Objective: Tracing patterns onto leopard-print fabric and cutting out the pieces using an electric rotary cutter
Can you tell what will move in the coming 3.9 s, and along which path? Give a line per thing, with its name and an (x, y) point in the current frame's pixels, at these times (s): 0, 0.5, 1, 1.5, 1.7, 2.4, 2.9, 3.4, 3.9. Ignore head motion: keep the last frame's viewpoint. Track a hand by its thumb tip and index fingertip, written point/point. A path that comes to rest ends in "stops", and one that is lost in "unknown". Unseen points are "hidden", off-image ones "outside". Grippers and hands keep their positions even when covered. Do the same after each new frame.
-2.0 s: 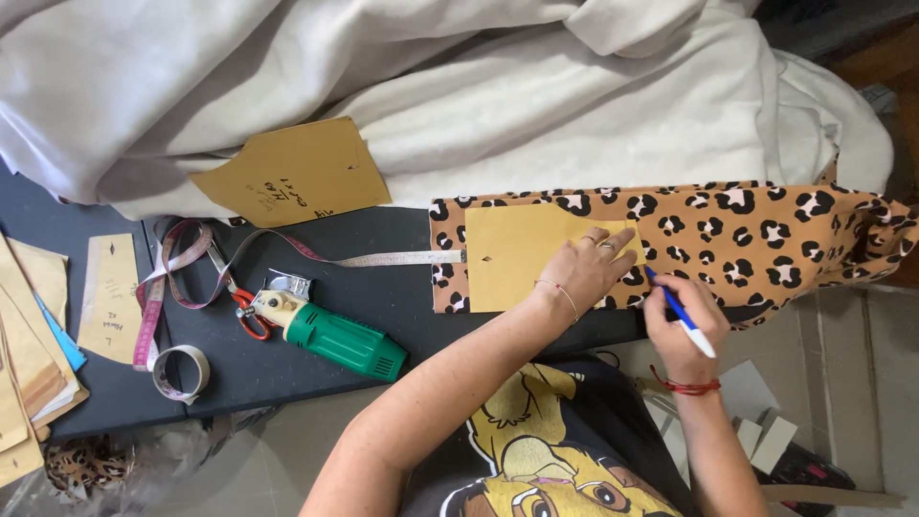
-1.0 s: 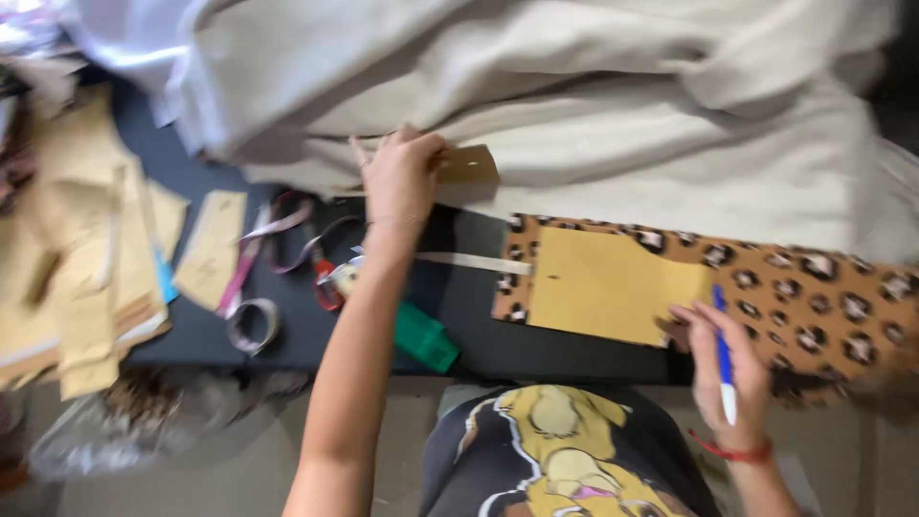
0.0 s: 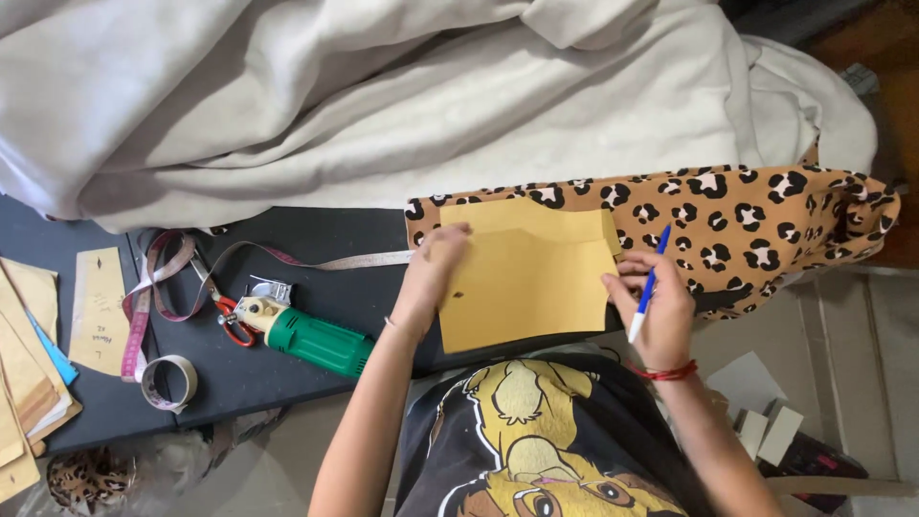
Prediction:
blue and white pen: (649, 283) (656, 265) (697, 294) (653, 312) (648, 311) (668, 340) (669, 196) stops
yellow paper pattern piece: (517, 218) hidden hidden hidden hidden hidden (539, 191) (524, 270) outside
yellow paper pattern piece with writing: (526, 290) (536, 259) (524, 255) (526, 254) (525, 253) (525, 255) (527, 246) (543, 378) outside
left hand: (466, 232)/(461, 219) (531, 229)/(539, 209) (596, 307)/(617, 248) (600, 303)/(622, 246) (598, 304)/(621, 247) (593, 308)/(620, 249) (514, 269)/(510, 242) (480, 378)/(486, 326) outside
right hand: (610, 277)/(627, 256) (615, 257)/(643, 240) (695, 267)/(677, 249) (637, 283)/(640, 273) (636, 284)/(635, 273) (644, 323)/(634, 322) (630, 234)/(671, 197) (572, 479)/(576, 433) outside

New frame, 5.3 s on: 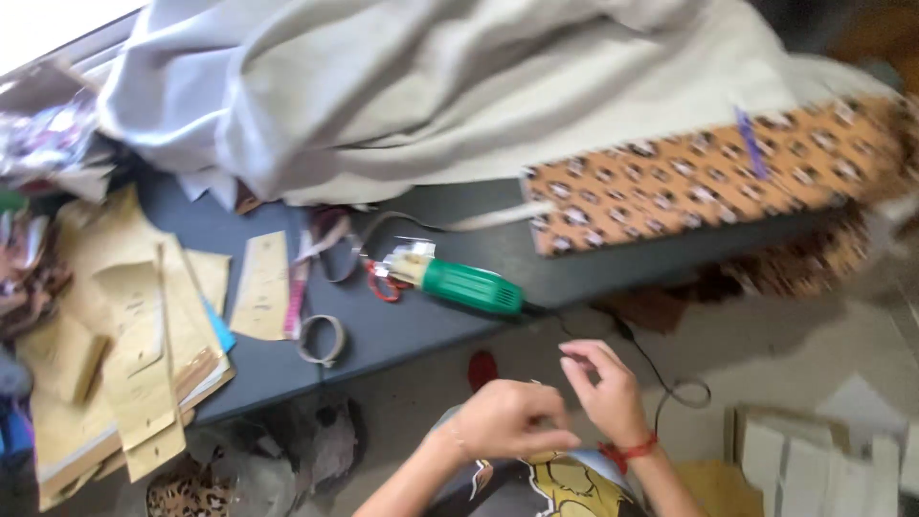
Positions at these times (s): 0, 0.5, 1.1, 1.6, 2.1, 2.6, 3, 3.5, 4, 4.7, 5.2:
green electric rotary cutter: (457, 281) (446, 275) (779, 322) (768, 270) (757, 250) (744, 235) (749, 229) (770, 207) (760, 174) (755, 129) (709, 137)
pink and white measuring tape: (333, 244) (291, 224) (335, 231) (332, 250) stops
left hand: (575, 445)/(554, 433) (297, 235)/(316, 239) (363, 231)/(330, 202) (676, 212)/(694, 195) (673, 216)/(690, 198) (668, 215)/(684, 201) (666, 215)/(684, 201) (669, 214)/(684, 198) (671, 214)/(683, 200) (664, 217)/(679, 201) (662, 221)/(678, 205)
right hand: (569, 362)/(561, 352) (441, 299)/(441, 257) (750, 312)/(756, 311) (731, 242)/(759, 250) (721, 225)/(745, 234) (718, 207)/(740, 230) (728, 203)/(746, 228) (733, 190)/(753, 196) (729, 167)/(744, 176) (767, 149)/(733, 128) (693, 164)/(678, 133)

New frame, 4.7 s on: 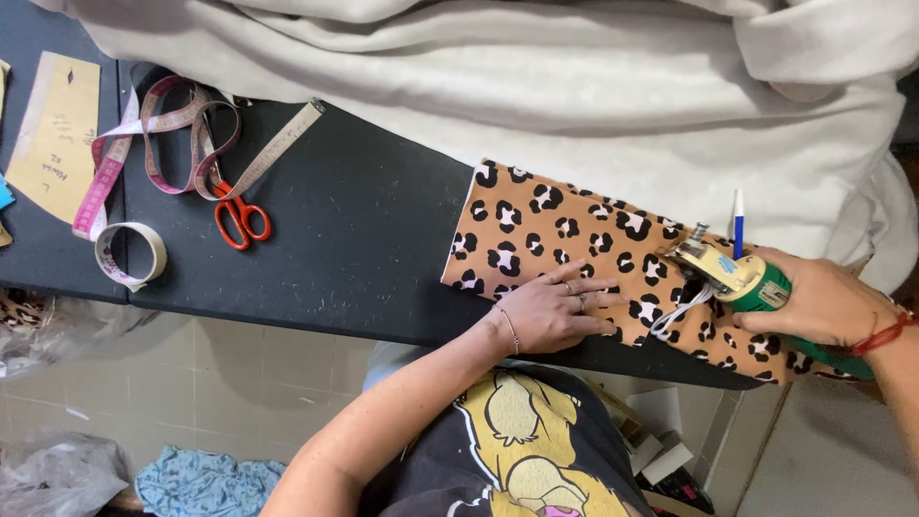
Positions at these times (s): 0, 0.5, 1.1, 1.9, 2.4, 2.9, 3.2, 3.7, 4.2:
green electric rotary cutter: (754, 290) (699, 283) (712, 248) (570, 188) (472, 203) (609, 380) (599, 320) (537, 349) (539, 337)
cut leopard-print fabric piece: hidden hidden hidden hidden hidden (474, 264) (376, 252) (371, 256) (332, 195)
left hand: (591, 335)/(617, 330) (587, 334)/(615, 328) (584, 321)/(609, 327) (586, 328)/(608, 327) (533, 327)/(528, 321) (391, 259)/(387, 244) (268, 232)/(263, 197) (282, 219)/(265, 187) (106, 160)/(69, 142)
right hand: (744, 326)/(738, 263) (660, 303)/(679, 236) (689, 284)/(700, 243) (566, 231)/(576, 192) (470, 249)/(491, 191) (580, 358)/(655, 365) (566, 319)/(625, 328) (500, 283)/(518, 263) (544, 160)/(543, 170)

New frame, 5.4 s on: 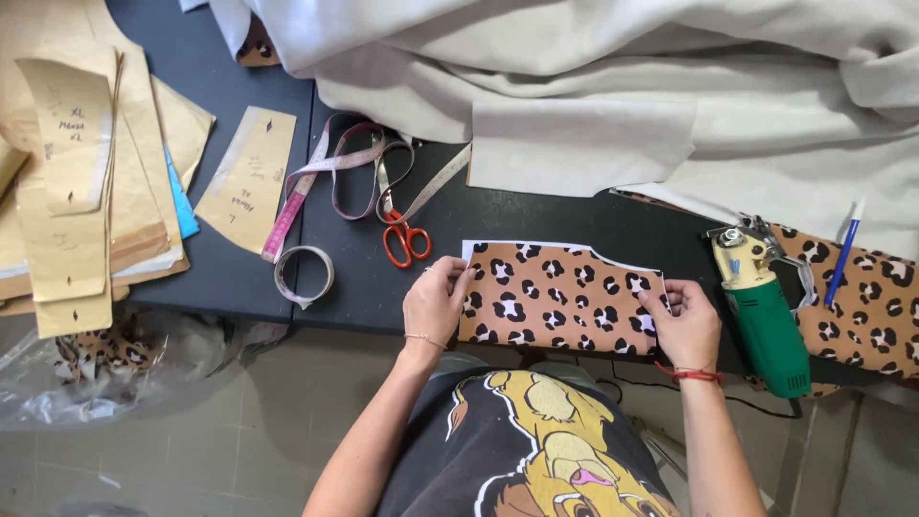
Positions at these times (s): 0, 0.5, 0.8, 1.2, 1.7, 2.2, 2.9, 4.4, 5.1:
green electric rotary cutter: (760, 309) (758, 297) (752, 282) (640, 420) (598, 401) (581, 370) (573, 333) (762, 268) (760, 274)
cut leopard-print fabric piece: (560, 299) (556, 290) (530, 280) (520, 273) (515, 271) (512, 266) (513, 263) (531, 269) (517, 277)
cut fabric piece, white side out: (579, 146) (579, 146) (579, 146) (579, 146) (579, 146) (579, 146) (579, 146) (579, 146) (609, 153)
left hand: (470, 273)/(465, 272) (492, 244)/(474, 242) (496, 264)/(517, 250) (582, 311)/(592, 246) (571, 315)/(584, 244) (572, 313)/(584, 243) (568, 312)/(583, 241) (540, 135)/(551, 91) (526, 155)/(543, 145)
right hand: (643, 296)/(663, 287) (735, 306)/(793, 288) (720, 301)/(770, 281) (624, 436)/(624, 421) (585, 417)/(604, 405) (567, 377)/(583, 378) (569, 326)/(577, 341) (717, 291)/(785, 289) (582, 282)/(595, 277)

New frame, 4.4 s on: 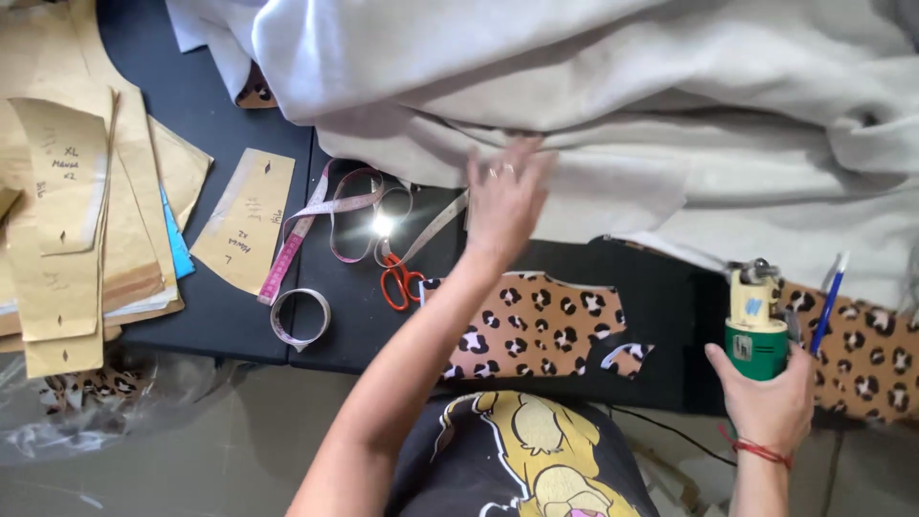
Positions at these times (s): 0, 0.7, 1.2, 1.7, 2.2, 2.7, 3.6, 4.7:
blue and white pen: (829, 304) (829, 304) (829, 304) (829, 304) (829, 304) (829, 304) (829, 304) (863, 307)
cut leopard-print fabric piece: (531, 327) (517, 335) (642, 403) (512, 308) (525, 306) (567, 344) (509, 306) (519, 306)
cut fabric piece, white side out: (589, 198) (608, 214) (526, 296) (600, 339) (603, 336) (617, 286) (481, 265) (479, 297)
left hand: (541, 196)/(553, 157) (528, 221)/(545, 213) (481, 352)/(493, 344) (399, 322)/(432, 304) (442, 353)/(414, 308) (517, 260)/(534, 245) (518, 328)/(486, 282) (573, 300)/(558, 256)
right hand: (712, 352)/(778, 352) (580, 338)/(592, 332) (635, 361)/(660, 329) (589, 294)/(594, 272) (597, 297)/(627, 282) (643, 378)/(636, 328) (513, 276)/(506, 249) (830, 323)/(839, 334)

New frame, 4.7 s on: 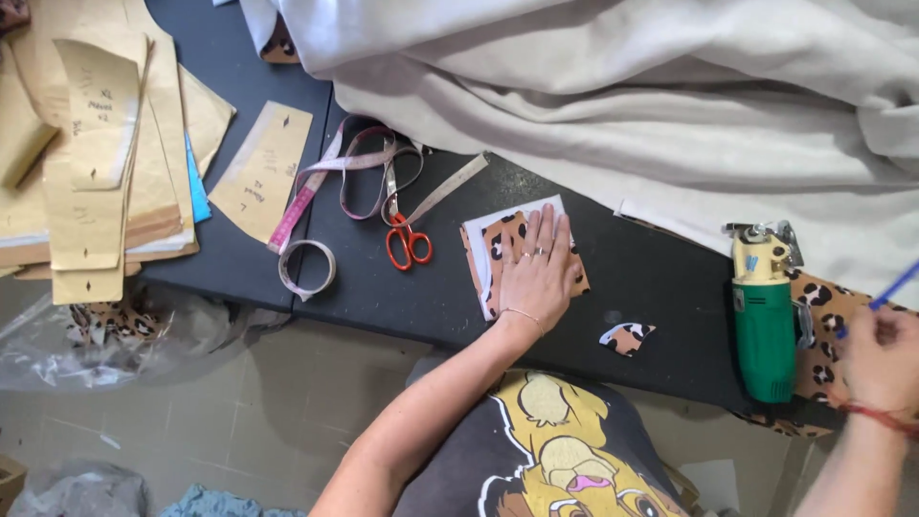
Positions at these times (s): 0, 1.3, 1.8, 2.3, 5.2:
blue and white pen: (883, 294) (917, 514) outside outside (521, 255)
green electric rotary cutter: (762, 313) (852, 445) (842, 413) (870, 377) hidden
long leopard-print fabric strip: (840, 337) outside outside outside hidden
cut fabric piece, white side out: (481, 251) (567, 215) (567, 215) (567, 215) hidden
left hand: (575, 259)/(563, 213) (748, 275)/(731, 249) (805, 247)/(761, 255) (796, 257)/(753, 266) (163, 290)/(162, 292)
right hand: (845, 308)/(853, 320) (835, 444)/(849, 428) (844, 410)/(840, 400) (866, 375)/(865, 370) (539, 267)/(538, 240)

